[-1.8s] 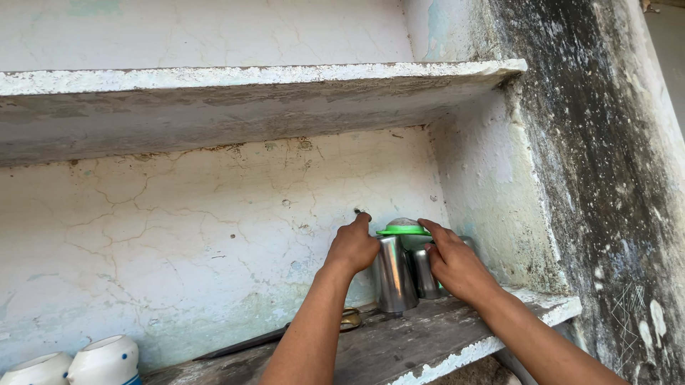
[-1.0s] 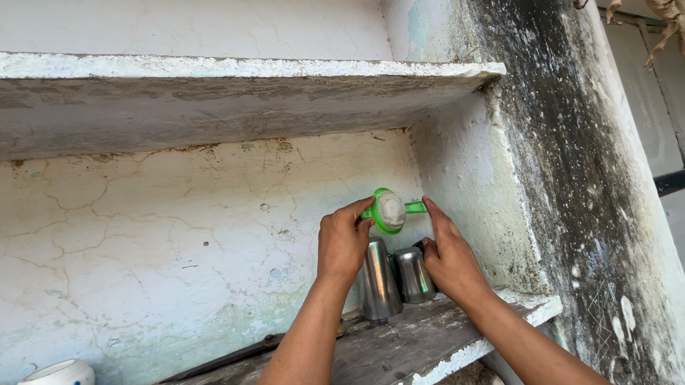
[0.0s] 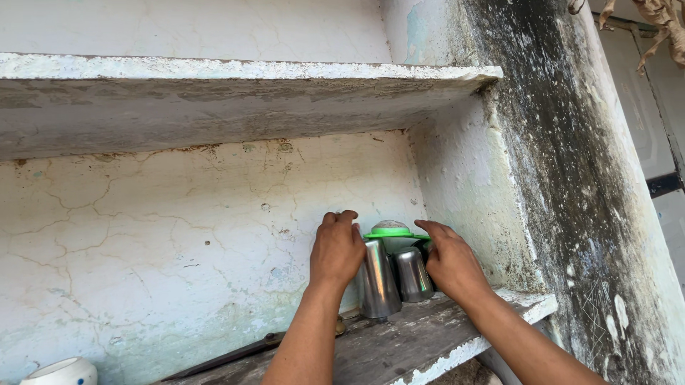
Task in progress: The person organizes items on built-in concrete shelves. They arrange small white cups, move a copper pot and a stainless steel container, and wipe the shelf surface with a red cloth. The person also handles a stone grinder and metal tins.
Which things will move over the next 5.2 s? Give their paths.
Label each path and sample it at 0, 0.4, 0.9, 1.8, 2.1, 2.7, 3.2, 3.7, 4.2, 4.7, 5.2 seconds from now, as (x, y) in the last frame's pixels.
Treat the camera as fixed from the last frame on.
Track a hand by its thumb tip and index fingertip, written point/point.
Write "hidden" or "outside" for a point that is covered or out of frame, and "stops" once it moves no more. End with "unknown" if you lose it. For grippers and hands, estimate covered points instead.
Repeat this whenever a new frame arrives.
large brass-handled scissors: (271, 340) (271, 340) (271, 340) (271, 340) (271, 340) (319, 334) (306, 332) (294, 301) (298, 303) (300, 316) (302, 328)
left hand: (352, 231)/(354, 220) (343, 256)/(350, 247) (349, 252)/(353, 242) (350, 252)/(354, 256) (345, 266)/(344, 262) (303, 342)/(321, 325) (316, 346)/(324, 325) (315, 315)/(289, 300) (289, 319)/(291, 308) (303, 330)/(311, 311) (280, 329)/(285, 328)
right hand: (440, 254)/(420, 222) (433, 256)/(410, 222) (432, 259)/(409, 220) (433, 257)/(410, 222) (435, 251)/(413, 213) (329, 298)/(314, 294) (335, 331)/(308, 288) (349, 288)/(327, 274) (341, 281)/(326, 271) (337, 321)/(331, 319) (339, 321)/(336, 320)

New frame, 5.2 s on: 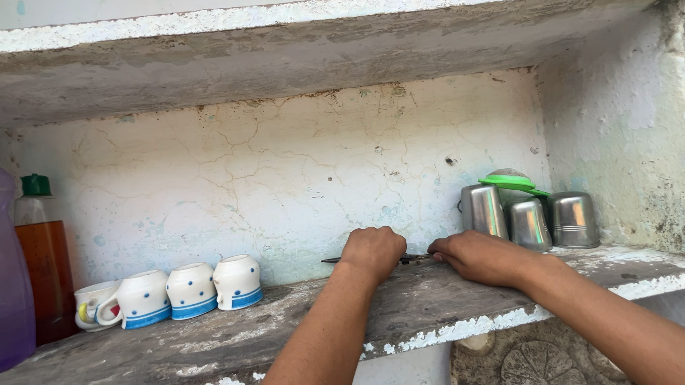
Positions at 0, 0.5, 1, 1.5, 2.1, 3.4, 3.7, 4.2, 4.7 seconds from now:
large brass-handled scissors: (405, 258) (403, 263) (393, 267) (389, 265) (391, 255) (404, 263) (401, 268) (400, 260) (400, 260)
white cup with blue dots: (192, 291) (192, 291) (192, 291) (192, 291) (192, 291) (192, 291) (192, 291) (202, 284) (203, 280)
left hand: (383, 258)/(387, 258) (393, 270)/(394, 267) (391, 275)/(383, 270) (377, 268)/(377, 265) (374, 252)/(372, 254) (364, 275)/(394, 261) (252, 250)/(245, 232) (193, 304)/(195, 264) (185, 304)/(190, 267)
right hand: (439, 257)/(434, 257) (429, 255)/(424, 252) (431, 264)/(420, 257) (431, 264)/(417, 253) (437, 232)/(429, 222) (448, 258)/(444, 258) (429, 249)/(428, 242) (225, 271)/(234, 233) (203, 297)/(223, 249)

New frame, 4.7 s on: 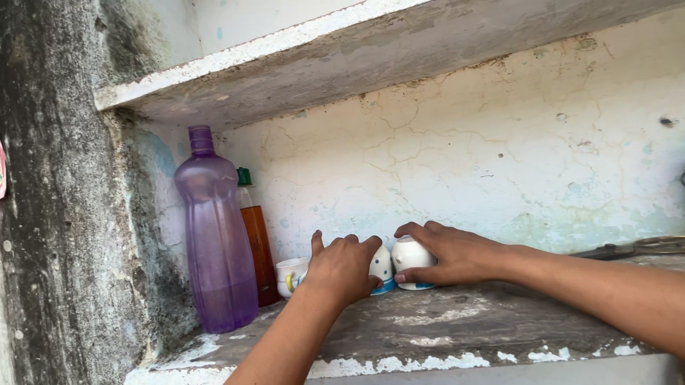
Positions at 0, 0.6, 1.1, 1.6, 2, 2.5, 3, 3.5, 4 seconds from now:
white cup with blue dots: (413, 263) (421, 264) (423, 265) (422, 266) (425, 264) (428, 260) (430, 260) (425, 258) (425, 266)
left hand: (376, 288)/(372, 253) (387, 288)/(371, 240) (392, 298)/(366, 233) (388, 292)/(365, 249) (393, 299)/(375, 251) (400, 297)/(379, 247) (403, 297)/(378, 247) (390, 294)/(381, 245) (340, 266)/(337, 217)
right hand: (400, 280)/(399, 237) (406, 270)/(412, 234) (409, 274)/(417, 234) (409, 247)/(422, 233) (414, 272)/(423, 241) (416, 273)/(426, 242) (424, 273)/(430, 242) (425, 274)/(425, 236) (402, 250)/(404, 226)

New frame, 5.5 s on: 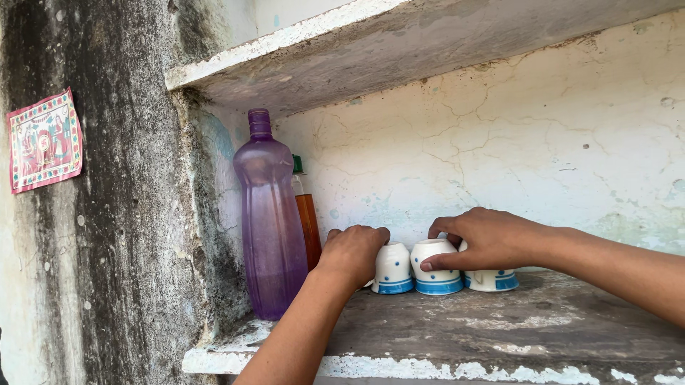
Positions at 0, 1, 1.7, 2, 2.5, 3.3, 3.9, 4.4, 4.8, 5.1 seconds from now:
white cup with blue dots: (490, 273) (485, 263) (487, 261) (487, 260) (486, 259) (484, 261) (501, 259) (491, 261) (486, 262) (492, 259)
white cup with blue dots: (436, 266) (438, 267) (453, 266) (454, 266) (455, 264) (453, 266) (462, 265) (452, 265) stops
white cup with blue dots: (392, 268) (411, 287) stops
left hand: (366, 259)/(381, 251) (453, 288)/(441, 243) (475, 285)/(456, 238) (473, 282)/(451, 241) (469, 278)/(445, 246) (473, 282)/(439, 251) (470, 267)/(441, 225) (444, 261)/(424, 216) (446, 271)/(429, 223) (440, 250)/(422, 204)
right hand: (426, 267)/(436, 242) (497, 285)/(475, 238) (496, 285)/(478, 234) (500, 284)/(478, 240) (494, 290)/(478, 244) (473, 274)/(472, 233) (488, 257)/(490, 226) (480, 280)/(468, 219) (489, 285)/(468, 234) (488, 292)/(481, 226)

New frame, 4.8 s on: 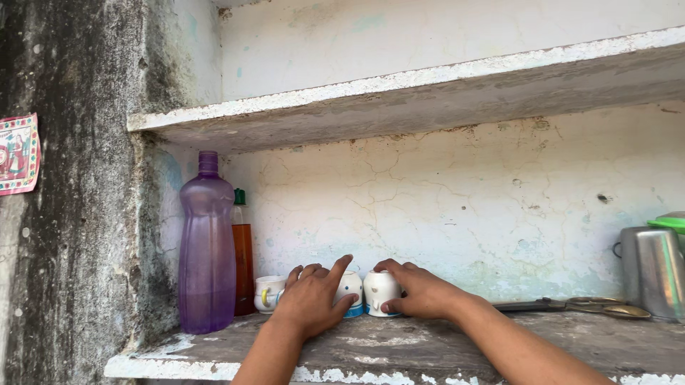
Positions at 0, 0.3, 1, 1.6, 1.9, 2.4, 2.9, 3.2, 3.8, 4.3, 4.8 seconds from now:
left hand: (352, 298)/(346, 258) (350, 281)/(341, 242) (355, 297)/(345, 236) outside outside outside outside outside outside outside outside
right hand: (384, 312)/(377, 269) (381, 317)/(388, 264) (363, 264)/(389, 252) outside outside outside outside outside outside outside outside

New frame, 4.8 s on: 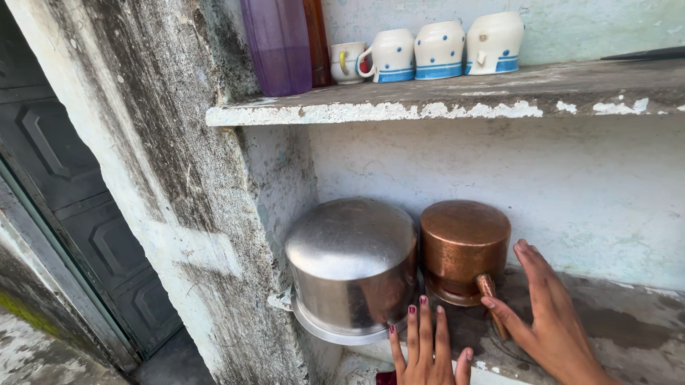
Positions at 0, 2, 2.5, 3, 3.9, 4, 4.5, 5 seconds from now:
dark red cloth: (386, 379) hidden (70, 338) outside outside outside outside outside
right hand: (491, 305)/(522, 247) (175, 303)/(170, 316) (71, 325)/(72, 330) outside outside outside outside outside

